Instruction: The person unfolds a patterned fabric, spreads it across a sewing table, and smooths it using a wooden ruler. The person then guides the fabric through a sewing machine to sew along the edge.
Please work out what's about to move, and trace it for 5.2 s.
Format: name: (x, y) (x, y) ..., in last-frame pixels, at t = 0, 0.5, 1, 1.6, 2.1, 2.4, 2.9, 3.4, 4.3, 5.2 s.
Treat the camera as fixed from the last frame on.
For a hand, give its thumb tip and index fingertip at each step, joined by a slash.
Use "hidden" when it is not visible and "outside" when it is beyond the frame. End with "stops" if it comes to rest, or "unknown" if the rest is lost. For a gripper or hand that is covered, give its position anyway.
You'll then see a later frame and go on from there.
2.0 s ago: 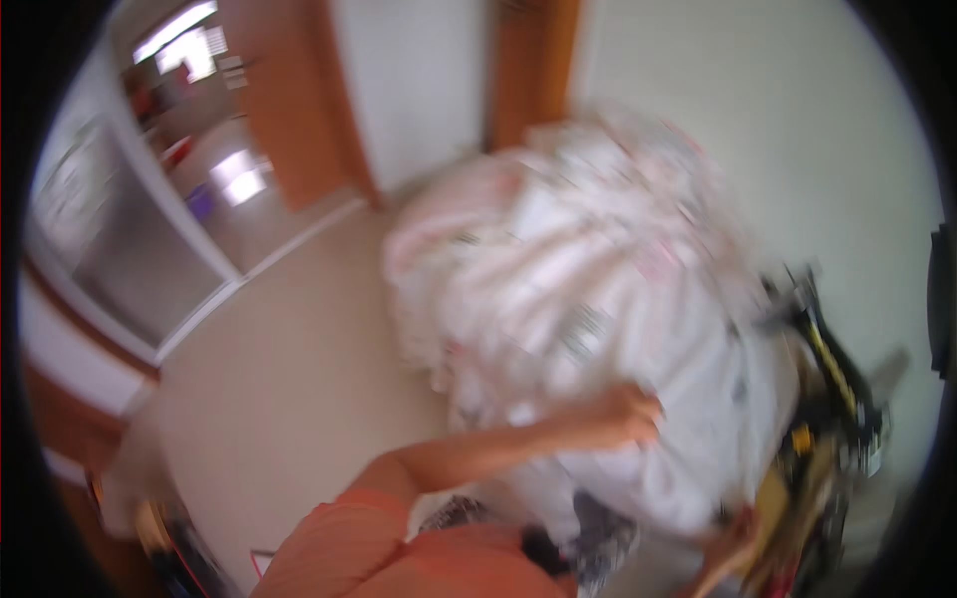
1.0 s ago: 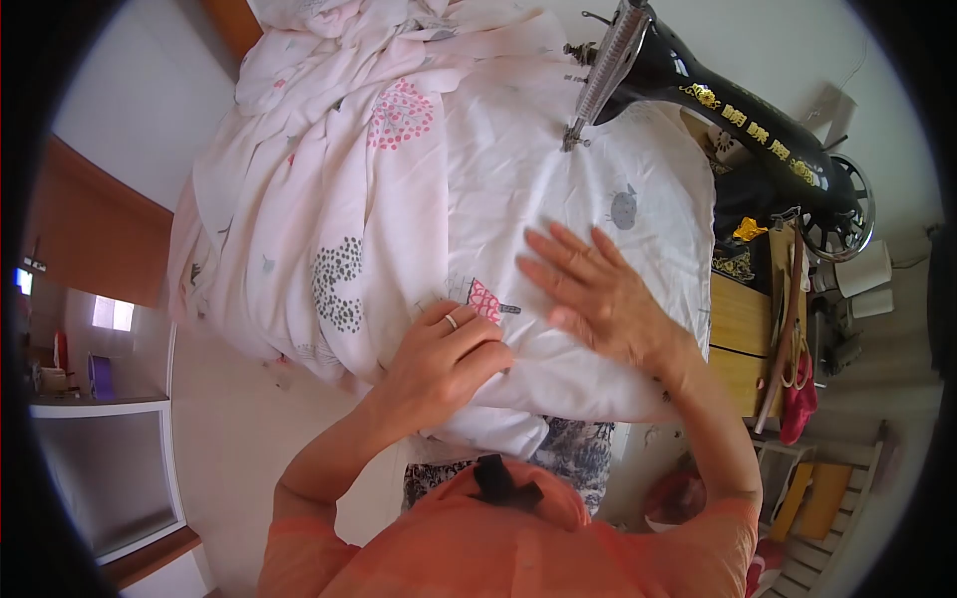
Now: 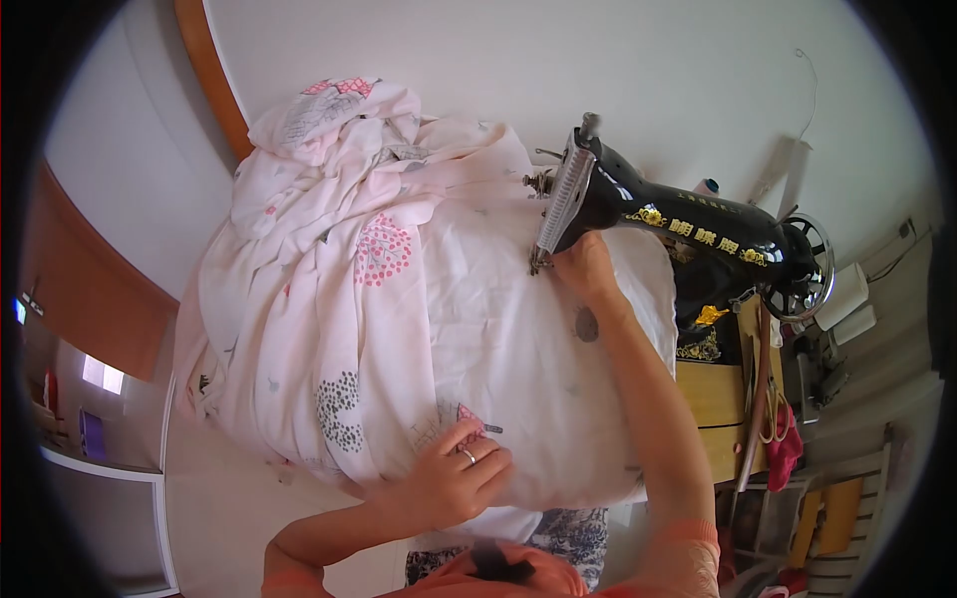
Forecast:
pale pink patterned fabric: (419, 306) (423, 323) (430, 340) (418, 303) (420, 302) (422, 295) (428, 291) (433, 290) (433, 284) (437, 276)
left hand: (490, 480)/(502, 470) (489, 479)/(502, 467) (489, 472)/(507, 452) (483, 485)/(504, 465) (490, 473)/(504, 464) (489, 459)/(501, 457) (492, 444)/(503, 445) (497, 432)/(509, 431) (498, 408)/(507, 403) (497, 375)/(514, 374)
right hand: (547, 248)/(556, 246) (549, 251)/(558, 247) (548, 248)/(548, 238) (549, 252)/(550, 247) (543, 248)/(546, 237) (540, 241)/(549, 225) (542, 232)/(551, 213) (549, 229)/(550, 212) (565, 209)/(566, 185) (573, 188)/(569, 178)

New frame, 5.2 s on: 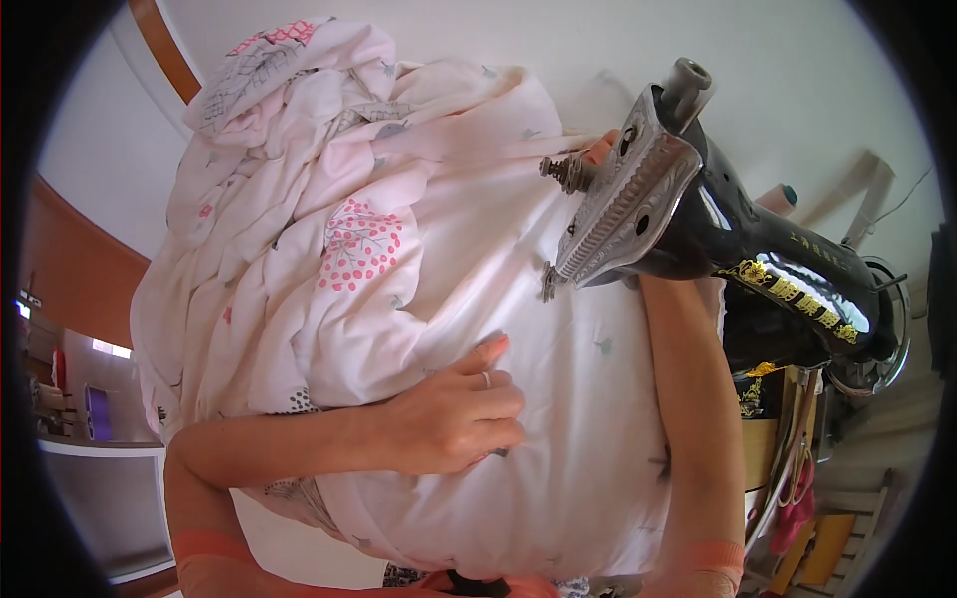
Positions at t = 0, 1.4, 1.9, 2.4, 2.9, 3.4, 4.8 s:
pale pink patterned fabric: (411, 299) (403, 290) (395, 324) (394, 328) (396, 314) (393, 311) (385, 324)
left hand: (489, 434)/(509, 443) (503, 380)/(514, 390) (512, 427)/(525, 385) (523, 442)/(529, 399) (521, 440)/(524, 392) (522, 426)/(526, 372) (533, 368)/(541, 329)
right hand: (616, 174)/(610, 159) (613, 156)/(607, 137) (565, 236)/(571, 212) (569, 261)/(569, 241) (557, 243)/(570, 213) (564, 234)/(578, 211) (637, 268)/(641, 247)

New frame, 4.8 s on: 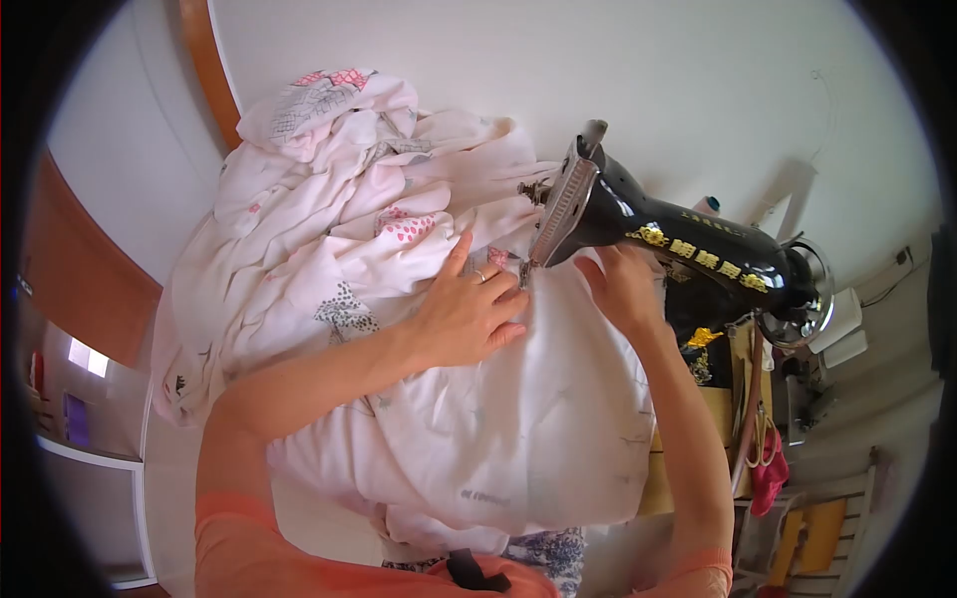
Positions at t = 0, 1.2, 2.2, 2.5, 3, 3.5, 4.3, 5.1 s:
pale pink patterned fabric: (404, 299) (404, 308) (435, 355) (444, 363) (433, 367) (436, 354) (420, 359) (455, 351)
left hand: (515, 333)/(519, 304) (510, 323)/(518, 305) (249, 351)/(230, 333) (191, 287)/(188, 280) (188, 324)/(185, 310) (384, 289)/(377, 251) (495, 272)/(508, 255) (416, 453)/(425, 416)
right hand: (587, 258)/(588, 242) (797, 347)/(793, 340) (534, 530)/(543, 511) (502, 548)/(495, 532) outside (680, 388)/(673, 389) (640, 288)/(652, 272) (663, 448)/(671, 442)

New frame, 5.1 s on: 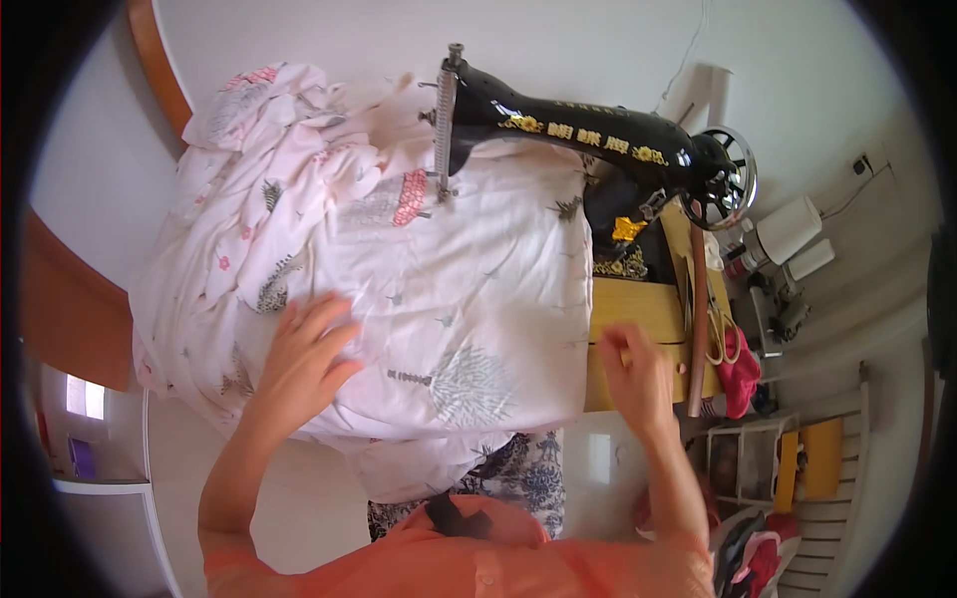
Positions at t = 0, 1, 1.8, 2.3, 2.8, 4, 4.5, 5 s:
pale pink patterned fabric: (374, 262) (404, 277) (365, 271) (337, 270) (368, 260) (346, 271) (331, 271) (337, 298)
brown wooden ruler: (698, 317) (698, 317) (698, 317) (698, 317) (698, 317) (794, 306) (510, 349) (508, 401)
left hand: (351, 362)/(355, 325) (326, 365)/(324, 365) (325, 389)/(328, 388) (444, 250)/(422, 209) (465, 268)/(447, 226) (478, 394)/(470, 345) (432, 402)/(426, 393) (399, 414)/(394, 400)
right hand: (597, 339)/(604, 332) (596, 352)/(597, 347) (605, 362)/(607, 358) (529, 220)/(530, 206) (489, 266)/(497, 230) (753, 368)/(779, 352) (575, 375)/(564, 338) (583, 425)/(572, 392)

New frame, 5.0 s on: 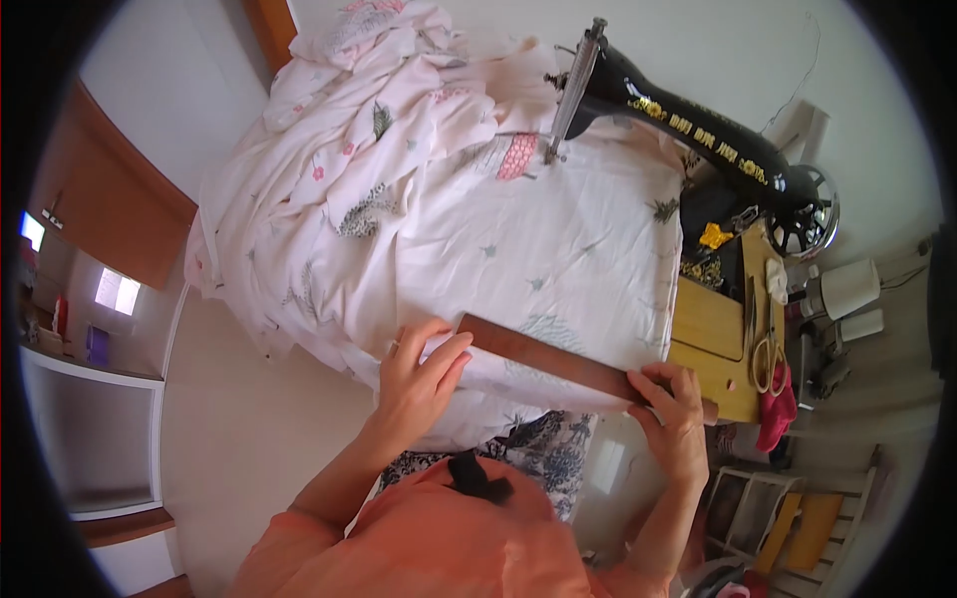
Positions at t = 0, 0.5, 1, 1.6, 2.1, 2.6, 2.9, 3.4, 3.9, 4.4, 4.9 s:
pale pink patterned fabric: (434, 224) (483, 228) (494, 236) (505, 237) (405, 225) (384, 234) (386, 219) (404, 194) (413, 213) (431, 211) (486, 217)
brown wooden ruler: (576, 368) (594, 373) (606, 376) (615, 381) (594, 377) (566, 368) (566, 368) (587, 374) (595, 376) (604, 377) (763, 364)
small pink tailor's chalk: (731, 384) (731, 384) (731, 384) (731, 384) (630, 365) (463, 326) hidden hidden hidden (712, 334) (712, 334)
left hand: (464, 355)/(465, 339) (457, 356)/(473, 341) (475, 365)/(491, 347) (479, 370)/(506, 348) (472, 372)/(498, 349) (469, 375)/(498, 349) (468, 375)/(495, 347) (471, 376)/(499, 349) (474, 372)/(493, 343) (463, 360)/(472, 330) (460, 355)/(472, 333)
right hand: (635, 413)/(636, 375) (675, 423)/(699, 396) (690, 424)/(710, 400) (743, 402)/(750, 387) (704, 342)/(713, 335) (484, 321)/(472, 318) (483, 328)/(472, 325) (522, 286)/(502, 277) (714, 343)/(718, 335) (680, 412)/(684, 387) (734, 452)/(759, 423)

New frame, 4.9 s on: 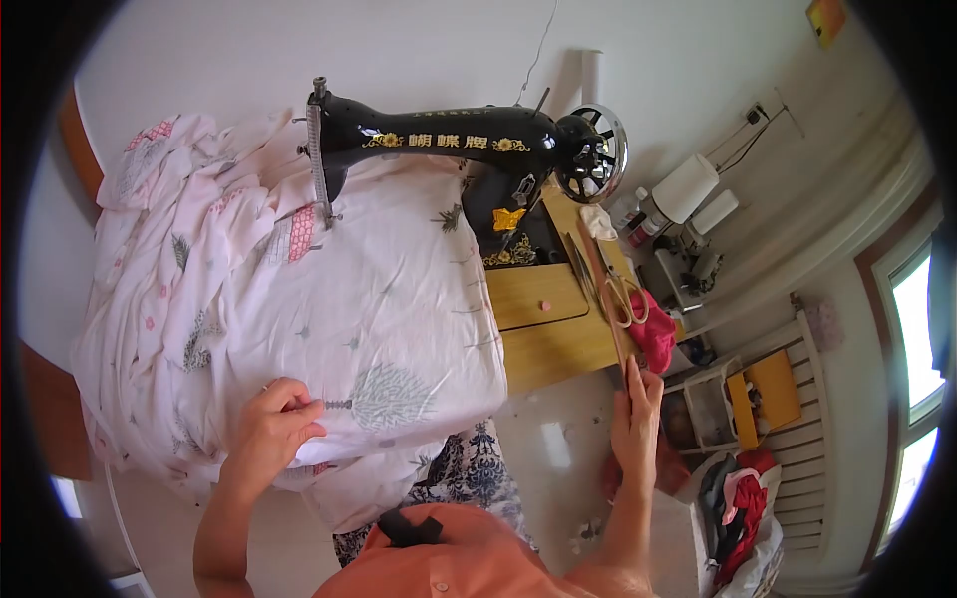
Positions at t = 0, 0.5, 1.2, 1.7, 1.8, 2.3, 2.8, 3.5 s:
pale pink patterned fabric: (284, 306) (238, 321) (235, 289) (248, 307) (248, 308) (251, 311) (245, 294) (245, 294)
brown wooden ruler: (607, 306) (575, 287) (565, 301) stops
right hand: (624, 393)/(633, 358) (596, 341)/(606, 311) (356, 200)/(362, 194) (340, 211)/(352, 204) (339, 210)/(346, 201) (337, 208)/(348, 201) (344, 211)/(356, 206) (352, 207)/(343, 188)

